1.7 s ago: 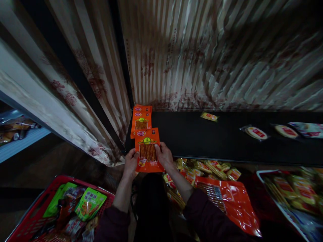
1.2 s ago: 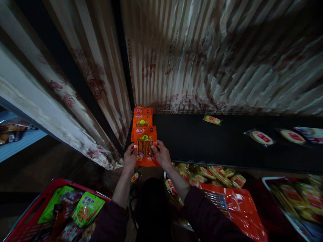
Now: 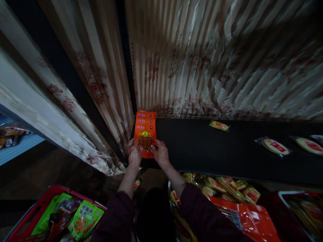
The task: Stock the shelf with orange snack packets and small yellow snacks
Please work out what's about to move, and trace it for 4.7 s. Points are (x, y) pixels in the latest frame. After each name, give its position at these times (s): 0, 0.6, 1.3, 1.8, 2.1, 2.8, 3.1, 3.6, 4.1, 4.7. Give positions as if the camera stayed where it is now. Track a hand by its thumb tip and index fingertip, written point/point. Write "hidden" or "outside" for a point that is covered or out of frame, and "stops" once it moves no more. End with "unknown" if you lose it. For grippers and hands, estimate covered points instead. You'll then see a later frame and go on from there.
orange snack packet: (145, 141) (145, 138) (145, 135) (145, 135) (146, 134) (145, 140) stops
orange snack packet: (241, 219) (241, 219) (241, 219) (241, 219) (241, 219) (241, 219) (241, 219) (241, 219) (241, 219) (237, 231)
left hand: (137, 146)/(139, 139) (135, 142)/(138, 137) (143, 143)/(141, 136) (142, 144)/(141, 136) (143, 145)/(143, 136) (166, 169)/(169, 162) (192, 201)/(193, 191) outside/(226, 223) (219, 241)/(210, 212) outside/(217, 214)
right hand: (153, 146)/(152, 141) (152, 144)/(151, 138) (152, 143)/(152, 137) (151, 144)/(151, 137) (153, 147)/(152, 138) (176, 176)/(170, 166) (203, 207)/(194, 195) outside/(253, 236) outside/(263, 232) (252, 238)/(255, 229)

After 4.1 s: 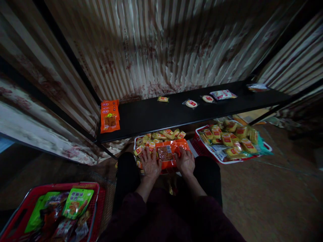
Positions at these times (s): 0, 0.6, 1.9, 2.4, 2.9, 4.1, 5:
orange snack packet: (169, 153) (169, 152) (175, 153) (174, 151) (173, 148) (181, 141) (177, 144)
left hand: (159, 161)/(155, 149) (162, 160)/(157, 148) (178, 167)/(172, 152) (175, 162)/(176, 161) (174, 158)/(177, 154) (165, 155)/(166, 148) (158, 150)/(155, 148)

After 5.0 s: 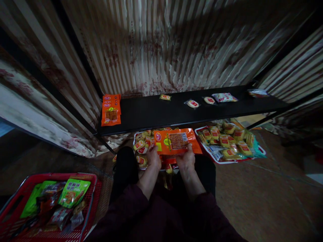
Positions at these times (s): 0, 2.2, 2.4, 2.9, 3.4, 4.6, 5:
orange snack packet: (177, 141) (146, 149) (146, 149) (146, 147) (147, 143) (147, 137) (143, 133)
left hand: (158, 146)/(155, 144) (141, 149)/(140, 145) (140, 150)/(140, 146) (140, 147)/(139, 144) (142, 148)/(142, 140) (141, 145)/(136, 134) (142, 141)/(139, 133)

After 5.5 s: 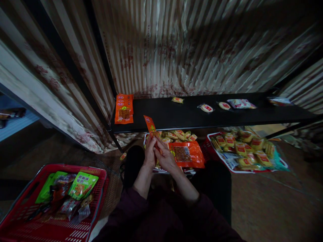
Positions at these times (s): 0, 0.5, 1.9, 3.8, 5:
orange snack packet: (152, 131) (151, 139) (153, 138) (130, 124) (126, 117)
left hand: (154, 139)/(156, 136) (147, 138)/(153, 138) (149, 144)/(148, 137) (127, 129)/(126, 125) unknown
right hand: (154, 148)/(153, 137) (157, 146)/(155, 140) (162, 140)/(162, 139) unknown

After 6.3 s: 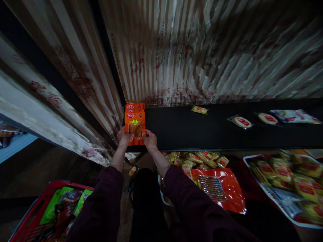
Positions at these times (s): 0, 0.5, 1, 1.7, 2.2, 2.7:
left hand: (128, 132)/(127, 127) (126, 132)/(126, 126) (127, 131)/(126, 126) (128, 130)/(129, 126) (129, 132)/(129, 127) (141, 139)/(145, 135)
right hand: (143, 135)/(141, 130) (143, 135)/(143, 130) (144, 134)/(143, 130) (143, 134)/(143, 127) (143, 134)/(141, 131) (150, 142)/(147, 138)

